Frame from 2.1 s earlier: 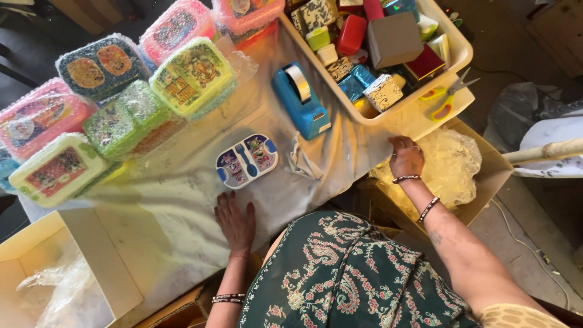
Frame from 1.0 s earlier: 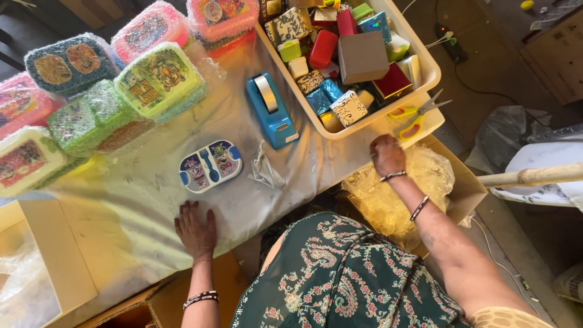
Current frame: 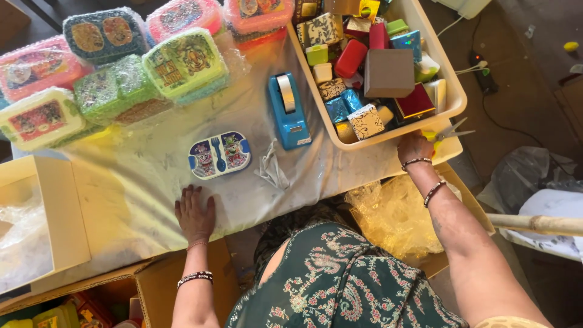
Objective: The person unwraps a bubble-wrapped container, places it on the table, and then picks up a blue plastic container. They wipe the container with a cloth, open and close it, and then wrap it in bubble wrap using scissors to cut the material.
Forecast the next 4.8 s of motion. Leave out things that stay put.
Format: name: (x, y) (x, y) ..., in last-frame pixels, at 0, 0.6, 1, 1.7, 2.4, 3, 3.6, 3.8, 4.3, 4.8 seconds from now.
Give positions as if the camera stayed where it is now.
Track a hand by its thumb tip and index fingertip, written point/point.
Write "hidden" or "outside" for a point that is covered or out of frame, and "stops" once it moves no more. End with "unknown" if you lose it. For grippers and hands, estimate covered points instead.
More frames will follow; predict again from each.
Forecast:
clear bubble wrap sheet: hidden hidden hidden hidden hidden hidden (393, 201) (421, 189) (312, 193) (242, 194)
left hand: (211, 198)/(199, 187) (212, 198)/(200, 187) (213, 201)/(200, 189) (221, 199)/(212, 183) (223, 200)/(216, 185) (232, 199)/(230, 183) (232, 202)/(231, 189) (240, 195)/(240, 183) (289, 202)/(296, 175) (235, 200)/(250, 168)
right hand: (401, 143)/(409, 140) (410, 134)/(417, 133) (410, 138)/(420, 134) (299, 157)/(294, 161) (381, 184)/(375, 184) (379, 226)/(383, 222) (380, 207)/(384, 206) (432, 202)/(433, 197) (333, 187)/(333, 179) (260, 184)/(260, 166)

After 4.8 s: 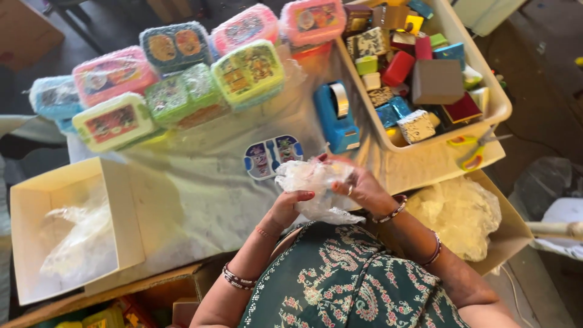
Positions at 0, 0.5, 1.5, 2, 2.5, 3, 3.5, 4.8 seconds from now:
clear bubble wrap sheet: (314, 189) (311, 179) (315, 171) (315, 169) (320, 167) (321, 173) (295, 175) (292, 196)
left hand: (310, 193)/(319, 165) (279, 175)/(282, 163) (226, 175)/(226, 158) (294, 169)/(259, 152) (257, 163)/(255, 155) (249, 163)/(254, 154) (270, 172)/(268, 172) (280, 194)/(286, 193)
right hand: (333, 179)/(330, 162) (346, 161)/(346, 154) (376, 133)/(374, 133) (360, 143)/(358, 139) (383, 140)/(380, 142) (387, 141)/(387, 138) (344, 175)/(348, 142) (327, 172)/(324, 144)

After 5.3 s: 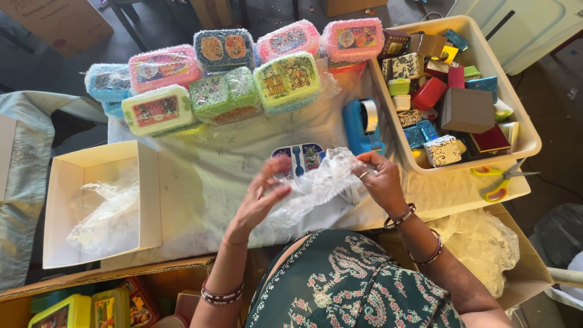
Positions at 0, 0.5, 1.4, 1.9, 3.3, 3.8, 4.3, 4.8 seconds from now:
clear bubble wrap sheet: (317, 185) (325, 194) (325, 197) (326, 203) (320, 188) (273, 177) (277, 170) (295, 182)
left hand: (289, 190)/(291, 171) (339, 187)/(324, 171) (323, 190)/(319, 186) (327, 198)/(325, 188) (310, 174)/(309, 178) (228, 161)/(240, 168) (242, 155)/(251, 163) (276, 160)/(277, 153)
right hand: (352, 167)/(352, 163) (339, 179)/(339, 169) (338, 186)/(337, 172) (342, 188)/(331, 172) (332, 188)/(339, 172) (352, 187)/(355, 176) (460, 182)/(460, 188) (468, 192)/(481, 196)

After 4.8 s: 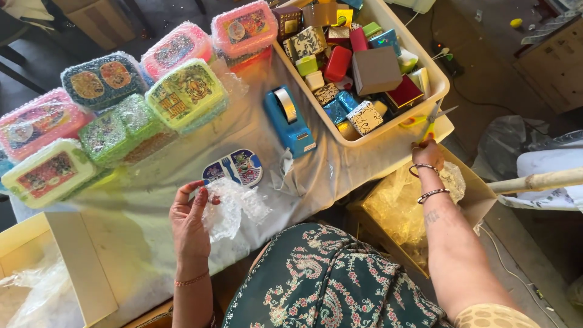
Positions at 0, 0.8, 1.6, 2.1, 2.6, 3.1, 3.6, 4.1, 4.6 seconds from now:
clear bubble wrap sheet: (232, 206) (269, 202) (221, 222) (235, 198) (219, 219) (224, 217) (236, 229) (232, 229) (224, 225)
yellow-green handled scissors: (428, 123) (311, 144) (199, 220) (239, 243) (246, 261) (252, 257) (256, 251) (233, 259) (240, 241)
left hand: (203, 191)/(203, 183) (252, 178)/(263, 168) (256, 197)/(256, 188) (226, 205)/(212, 175) (227, 222)/(181, 171) (227, 228)/(170, 174) (236, 239)/(187, 174) (255, 244)/(214, 172) (259, 242)/(219, 171)
right hand: (413, 144)/(425, 144) (349, 161)/(358, 154) (261, 208)/(254, 172) (304, 234)/(283, 206) (311, 250)/(289, 227) (313, 249)/(290, 226) (313, 250)/(287, 224) (302, 254)/(274, 223) (296, 242)/(276, 214)

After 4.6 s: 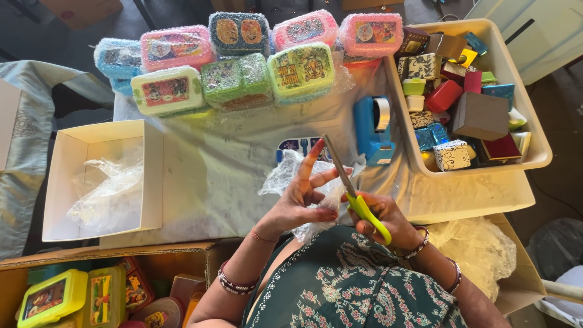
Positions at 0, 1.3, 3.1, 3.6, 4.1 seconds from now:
clear bubble wrap sheet: (305, 187) (308, 167) (312, 182) (316, 182) (299, 176)
yellow-green handled scissors: (353, 195) (481, 193) (477, 198) stops
left hand: (331, 215)/(319, 140) (302, 167)/(284, 127) unknown
right hand: (357, 231)/(341, 201) (470, 199)/(478, 200) (345, 178)/(342, 174) (342, 178)/(339, 175) (325, 175)/(319, 170)

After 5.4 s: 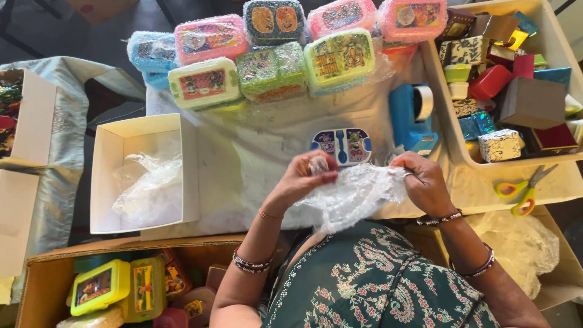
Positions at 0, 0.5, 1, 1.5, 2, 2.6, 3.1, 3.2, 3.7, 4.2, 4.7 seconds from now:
clear bubble wrap sheet: (351, 194) (366, 196) (369, 193) (377, 186) (355, 188) (358, 192) (346, 170) (337, 180) (388, 187) (383, 178) (383, 181)
left hand: (336, 178)/(338, 171) (384, 178)/(377, 149) (363, 161)/(361, 164) (379, 175)/(370, 154) (402, 190)/(394, 188) (376, 188)/(376, 189) (387, 199)/(389, 194) (383, 197)/(383, 191) (309, 205)/(295, 181) (276, 185)/(252, 173) (250, 169)/(235, 160)
right hand: (403, 172)/(394, 169) (380, 183)/(380, 178) (397, 169)/(390, 165) (399, 164)/(394, 168) (409, 161)/(408, 156) (469, 107)/(464, 108) (402, 165)/(379, 142) (391, 181)/(368, 163) (412, 165)/(404, 161) (412, 154)/(406, 153) (406, 158)/(400, 157)

